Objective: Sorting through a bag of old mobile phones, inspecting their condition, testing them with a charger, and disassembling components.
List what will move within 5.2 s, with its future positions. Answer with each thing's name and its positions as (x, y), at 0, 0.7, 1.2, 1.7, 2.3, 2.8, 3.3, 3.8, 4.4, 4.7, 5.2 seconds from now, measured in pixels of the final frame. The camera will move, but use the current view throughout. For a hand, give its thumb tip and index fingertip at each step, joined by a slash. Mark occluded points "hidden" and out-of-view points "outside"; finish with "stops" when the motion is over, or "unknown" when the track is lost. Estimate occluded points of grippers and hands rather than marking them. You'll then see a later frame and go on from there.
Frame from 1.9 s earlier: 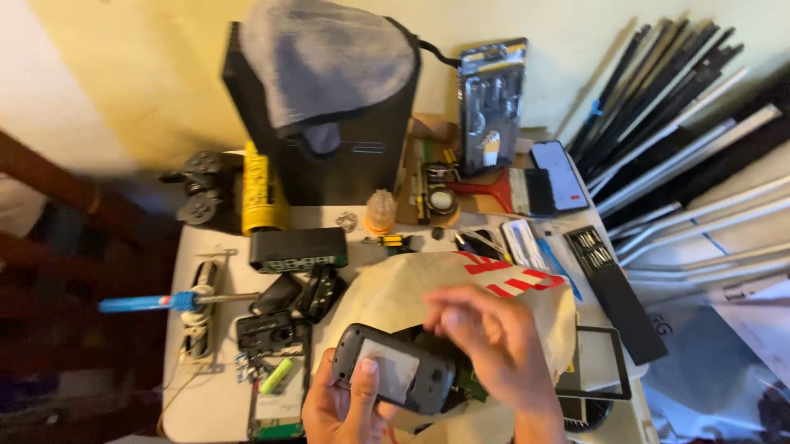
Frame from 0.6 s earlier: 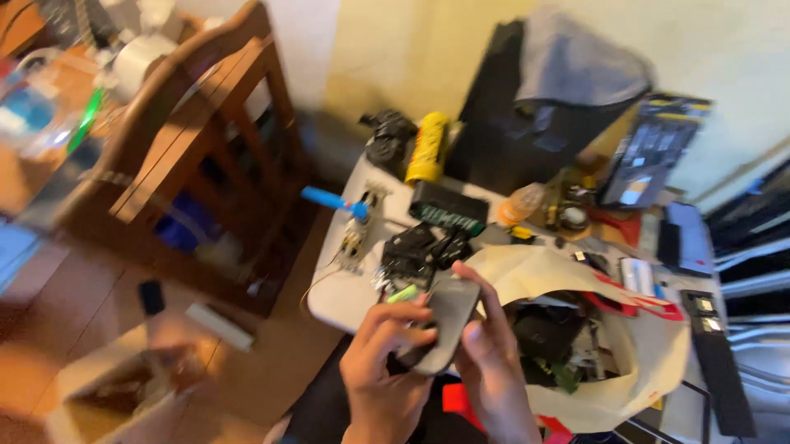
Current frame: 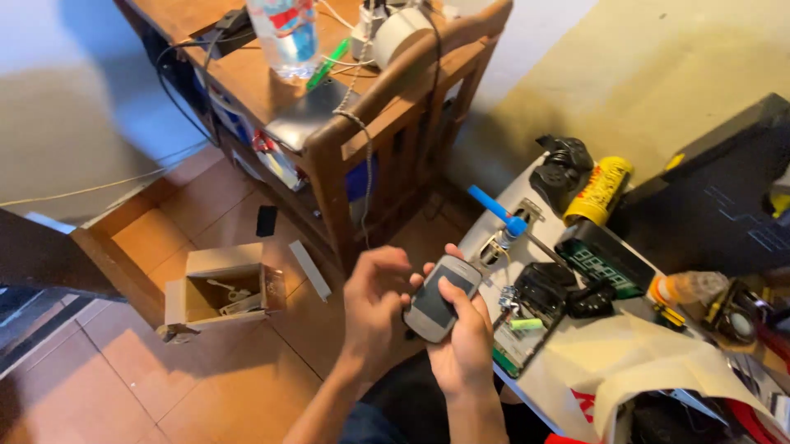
black Samsung phone: (442, 298) (416, 286) (420, 321) (499, 344) outside outside outside outside outside outside outside
braided charging cable: (369, 166) (380, 169) (368, 177) (483, 220) (379, 326) (421, 316) (426, 363) (430, 373) (425, 371) (418, 350) (422, 347)
left hand: (400, 305)/(405, 271) (383, 231)/(388, 230) (381, 241)/(392, 223) (396, 435)/(409, 420) outside/(531, 440) outside outside outside outside outside outside
right hand: (443, 281)/(450, 250) (407, 276)/(412, 246) (404, 306)/(407, 277) (498, 326)/(511, 286) outside/(600, 413) outside outside outside outside outside outside

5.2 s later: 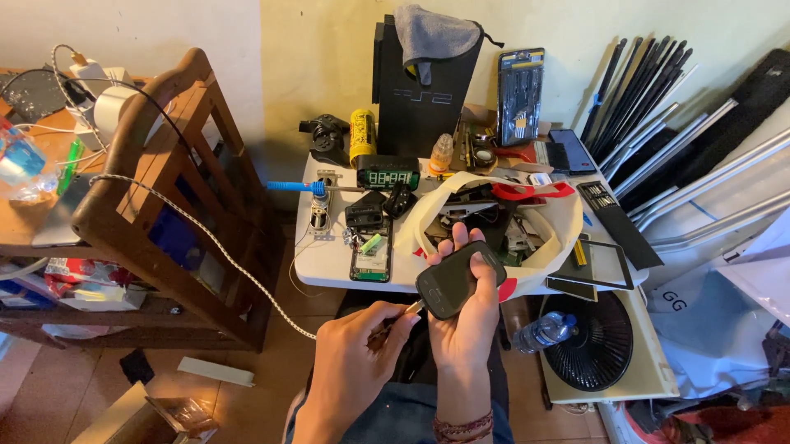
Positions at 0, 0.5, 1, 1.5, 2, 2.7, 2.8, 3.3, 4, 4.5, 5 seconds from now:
black Samsung phone: (459, 280) (457, 283) (454, 285) (458, 284) (463, 281) (459, 288) (455, 289) (457, 285) (465, 286) (467, 290) (462, 297)
left hand: (411, 318)/(408, 321) (414, 318)/(405, 325) (413, 315)/(403, 342) (414, 314)/(405, 342) (410, 314)/(398, 348) (423, 321)/(416, 354) (419, 321)/(413, 352) (421, 321)/(415, 351) (420, 320)/(420, 349) (424, 321)/(421, 351) (428, 325)/(431, 349)
right hand: (477, 254)/(476, 234) (475, 260)/(471, 236) (477, 261)/(470, 234) (479, 259)/(474, 238) (482, 255)/(481, 235) (474, 259)/(467, 232) (469, 261)/(460, 232) (475, 261)/(467, 238) (484, 261)/(482, 243) (484, 266)/(485, 250) (476, 267)/(467, 246)

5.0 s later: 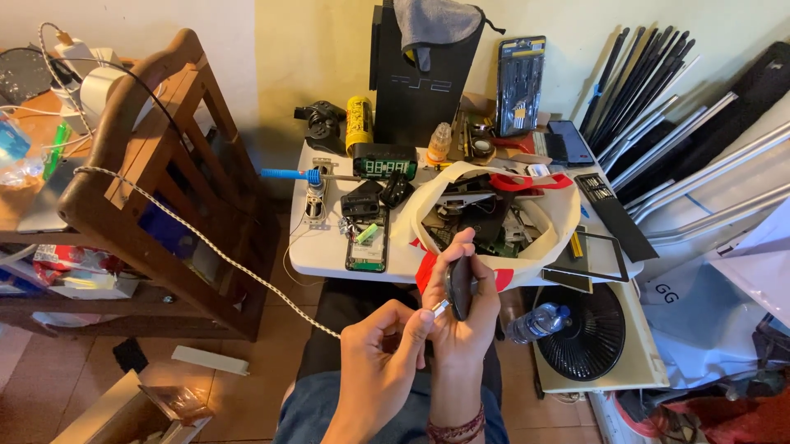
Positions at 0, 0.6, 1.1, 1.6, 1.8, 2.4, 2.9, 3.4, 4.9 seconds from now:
black Samsung phone: (460, 286) (465, 284) (469, 284) (490, 290) (494, 289) (490, 286) (496, 290) stops
left hand: (427, 314)/(430, 338) (422, 312)/(405, 353) (424, 312)/(410, 352) (430, 342)/(420, 358) (436, 341)/(426, 362) (435, 341)/(430, 360) stops
right hand: (475, 256)/(467, 235) (480, 257)/(482, 241) (486, 255)/(484, 236) (551, 271)/(501, 236) (548, 271)/(507, 235) (545, 261)/(498, 234) (552, 269)/(504, 236) (555, 270)/(505, 239) (558, 274)/(508, 241)

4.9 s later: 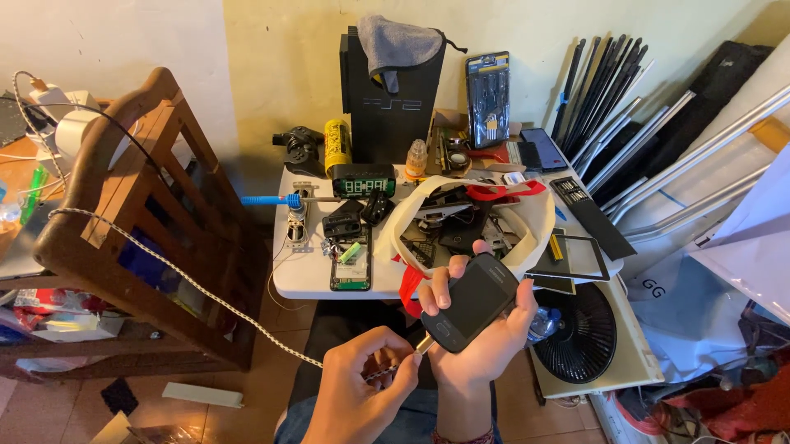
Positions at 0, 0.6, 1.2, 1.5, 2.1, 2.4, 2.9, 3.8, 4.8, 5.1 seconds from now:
black Samsung phone: (469, 302) (468, 302) (466, 304) (466, 303) (412, 307) (452, 331) (466, 343) (469, 345) (452, 333) (412, 303)
left hand: (418, 355)/(412, 369) (417, 357)/(412, 371) (414, 359)/(409, 371) (417, 355)/(410, 372) (396, 339)/(395, 344) (412, 360)/(417, 337) (417, 366)/(428, 345) (413, 370)/(432, 349) (415, 366)/(421, 342) (391, 333)/(395, 330)
right hand: (525, 280)/(475, 252) (523, 280)/(473, 251) (523, 281)/(471, 252) (522, 282)/(470, 253) (470, 283)/(398, 258) (492, 278)/(449, 314) (491, 277)/(465, 325) (490, 277)/(468, 329) (500, 275)/(452, 316) (471, 273)/(428, 271)

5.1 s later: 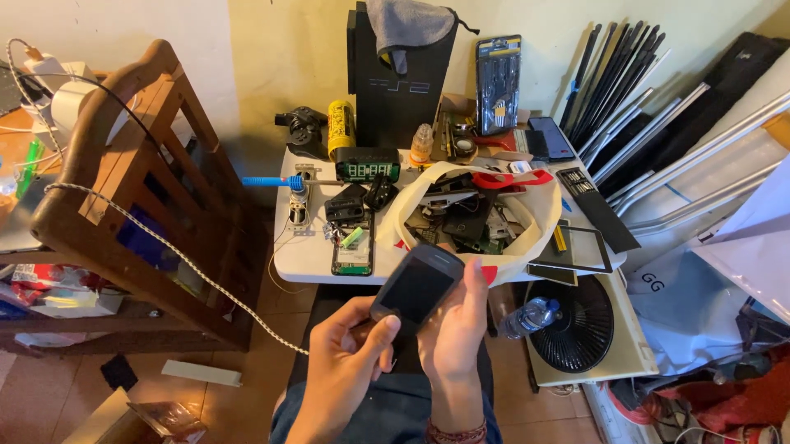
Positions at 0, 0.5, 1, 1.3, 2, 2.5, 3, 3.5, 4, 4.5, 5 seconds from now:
black Samsung phone: (416, 289) (406, 288) (397, 269) (380, 258) (277, 230) (270, 241) (272, 214) (241, 167) (226, 157) (215, 142) (236, 142)
braided charging cable: (183, 257) (183, 256) (181, 275) (172, 272) (130, 240) (125, 252) (125, 239) (119, 201) (127, 181) (110, 169) (149, 178)
left hand: (394, 318)/(398, 315) (390, 316)/(388, 323) (379, 298)/(376, 297) (365, 294)/(362, 295) (274, 272)/(274, 282) (270, 285)/(269, 293) (269, 263)/(269, 260) (245, 206)/(249, 204) (200, 149)/(213, 166) (190, 127)/(198, 145) (16, 16)/outside
right hand: (478, 260)/(434, 257) (457, 258)/(422, 248) (395, 270)/(396, 296) (375, 281)/(369, 280) (281, 264)/(283, 275) (276, 272)/(279, 283) (271, 245)/(274, 256) (249, 198)/(253, 212) (243, 176)/(237, 183) (222, 152)/(212, 163) (233, 142)/(237, 164)

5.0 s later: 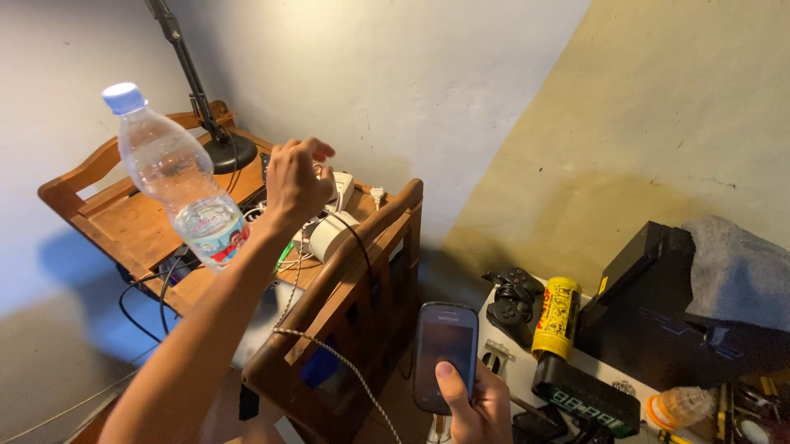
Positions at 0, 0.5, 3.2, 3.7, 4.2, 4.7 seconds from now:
black Samsung phone: (446, 358) (459, 344) (376, 337) (344, 326) (348, 317) (348, 318)
braided charging cable: (348, 366) (341, 341) (317, 328) (297, 319) stops
left hand: (325, 168)/(330, 153) (309, 153)/(318, 169) (312, 177)/(326, 172) (307, 176)/(319, 180) (315, 164)/(324, 182) (332, 160)/(324, 172)
right hand: (444, 363)/(435, 381) (457, 349)/(453, 362) (374, 343)/(369, 361) (339, 329)/(336, 321) (342, 318)/(340, 312) (342, 319)/(343, 315)

